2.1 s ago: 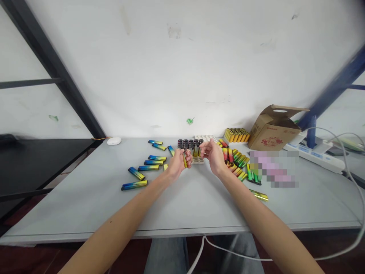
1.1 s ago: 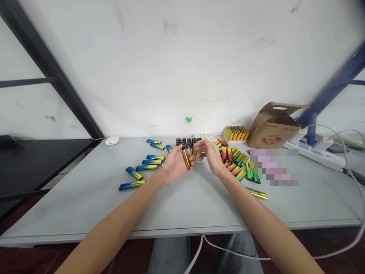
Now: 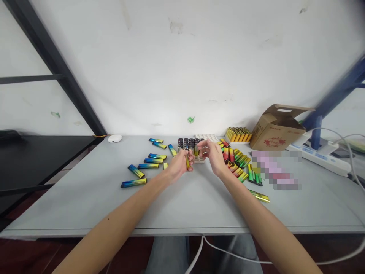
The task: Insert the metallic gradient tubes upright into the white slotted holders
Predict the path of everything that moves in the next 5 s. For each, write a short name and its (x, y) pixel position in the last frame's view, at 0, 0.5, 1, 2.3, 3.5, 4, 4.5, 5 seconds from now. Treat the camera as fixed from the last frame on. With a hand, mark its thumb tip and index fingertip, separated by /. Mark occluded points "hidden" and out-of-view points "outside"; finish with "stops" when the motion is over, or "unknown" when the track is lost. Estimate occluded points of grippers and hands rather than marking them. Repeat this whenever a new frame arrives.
silver-yellow gradient lighter: (188, 161) (188, 161) (190, 159) (202, 143) (199, 150) stops
left hand: (190, 153)/(190, 155) (190, 153)/(191, 155) (191, 152)/(196, 155) (201, 155)/(203, 162) (167, 145)/(167, 143) (158, 143)/(161, 141) (167, 144)/(169, 147) (170, 145)/(170, 150)
right hand: (207, 137)/(198, 147) (207, 138)/(199, 146) (211, 136)/(202, 145) (204, 140)/(202, 143) (200, 153)/(198, 144) (202, 148)/(201, 141) (230, 135)/(226, 138) (236, 132)/(231, 140)

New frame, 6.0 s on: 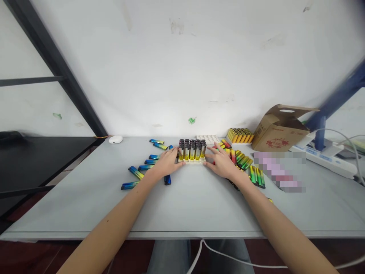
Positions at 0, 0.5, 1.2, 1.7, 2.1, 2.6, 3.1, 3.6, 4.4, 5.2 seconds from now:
left hand: (185, 162)/(182, 155) (184, 161)/(182, 153) (184, 162)/(180, 158) (184, 163)/(181, 162) (158, 143)/(163, 141) (175, 150)/(176, 148) (177, 153)/(177, 151) (178, 150)/(176, 157) stops
right hand: (204, 162)/(204, 158) (226, 144)/(222, 140) (215, 153)/(212, 154) (213, 155)/(209, 153) (222, 146)/(218, 146) (253, 133)/(247, 133) (246, 139)/(241, 140) (227, 153)/(224, 150) (245, 140)/(238, 138) (221, 154)/(221, 147)

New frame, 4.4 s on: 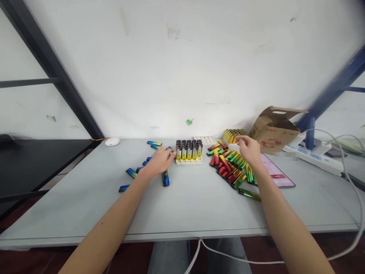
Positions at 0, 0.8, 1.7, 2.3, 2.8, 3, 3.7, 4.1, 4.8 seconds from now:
left hand: (176, 153)/(175, 157) (176, 153)/(175, 157) (175, 154)/(175, 158) (176, 155)/(175, 157) (176, 156)/(175, 155) (176, 157)/(175, 155) stops
right hand: (241, 141)/(234, 139) (218, 155)/(218, 148) (211, 159)/(207, 157) (244, 140)/(239, 137) (248, 139)/(245, 135) (245, 138)/(241, 136) (200, 161)/(201, 152) (202, 160)/(202, 152) (224, 150)/(219, 146)

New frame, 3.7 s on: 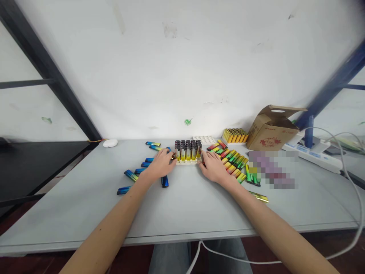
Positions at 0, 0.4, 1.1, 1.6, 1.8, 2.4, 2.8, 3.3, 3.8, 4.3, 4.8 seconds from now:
green-yellow gradient lighter: (213, 151) (213, 151) (213, 151) (213, 151) (213, 151) (213, 151) (213, 151) (210, 147) (206, 148) stops
left hand: (176, 160)/(175, 157) (176, 160)/(174, 157) (177, 160)/(175, 157) (177, 161)/(175, 158) (177, 161)/(175, 158) (172, 156)/(171, 152) (162, 153)/(161, 153) (166, 157)/(165, 155) (172, 164)/(172, 153) stops
right hand: (199, 161)/(200, 152) (201, 160)/(201, 152) (223, 149)/(218, 146) (225, 147)/(227, 142) (216, 153)/(207, 151) (213, 154)/(207, 151) (212, 154)/(206, 153) (211, 148)/(209, 145) (211, 141)/(212, 143) (207, 145)/(202, 146) (209, 145)/(203, 145)

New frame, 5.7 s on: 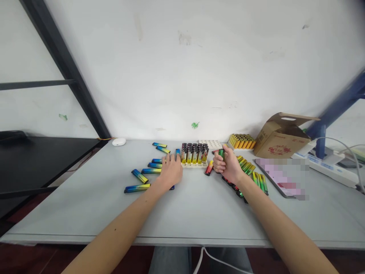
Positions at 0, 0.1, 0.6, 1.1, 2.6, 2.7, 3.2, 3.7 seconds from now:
green-yellow gradient lighter: (221, 155) (221, 156) (207, 165) (210, 162) (224, 151) (221, 151) (211, 154) (209, 157)
right hand: (221, 145)/(223, 159) (219, 147)/(223, 160) (204, 159)/(209, 169) (209, 157)/(210, 167) (223, 144)/(215, 143) (222, 145)/(212, 145) (209, 154)/(211, 146) (207, 158)/(210, 153)

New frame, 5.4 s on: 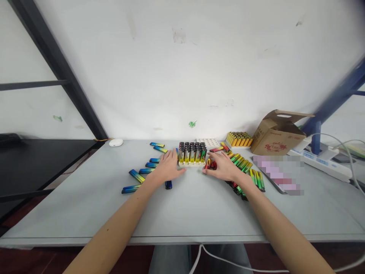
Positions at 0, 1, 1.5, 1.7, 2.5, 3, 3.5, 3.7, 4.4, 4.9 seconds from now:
blue-yellow gradient lighter: (177, 152) (177, 152) (177, 152) (177, 152) (175, 155) (176, 155) (176, 155) (170, 147) (171, 149) (178, 153)
left hand: (185, 169)/(179, 150) (183, 163)/(179, 156) (177, 161)/(176, 157) (174, 162)/(177, 155) (175, 157)/(176, 156) (176, 158)/(177, 156) (175, 159)/(174, 162) (169, 151)/(170, 152) (174, 141)/(179, 146) (177, 144)/(179, 154)
right hand: (203, 170)/(207, 156) (218, 157)/(221, 154) (203, 165)/(206, 158) (204, 163)/(207, 157) (202, 165)/(205, 167) (203, 164)/(206, 165) (203, 164)/(206, 165) (203, 164)/(206, 164) (203, 159)/(205, 164) (204, 158)/(205, 164)

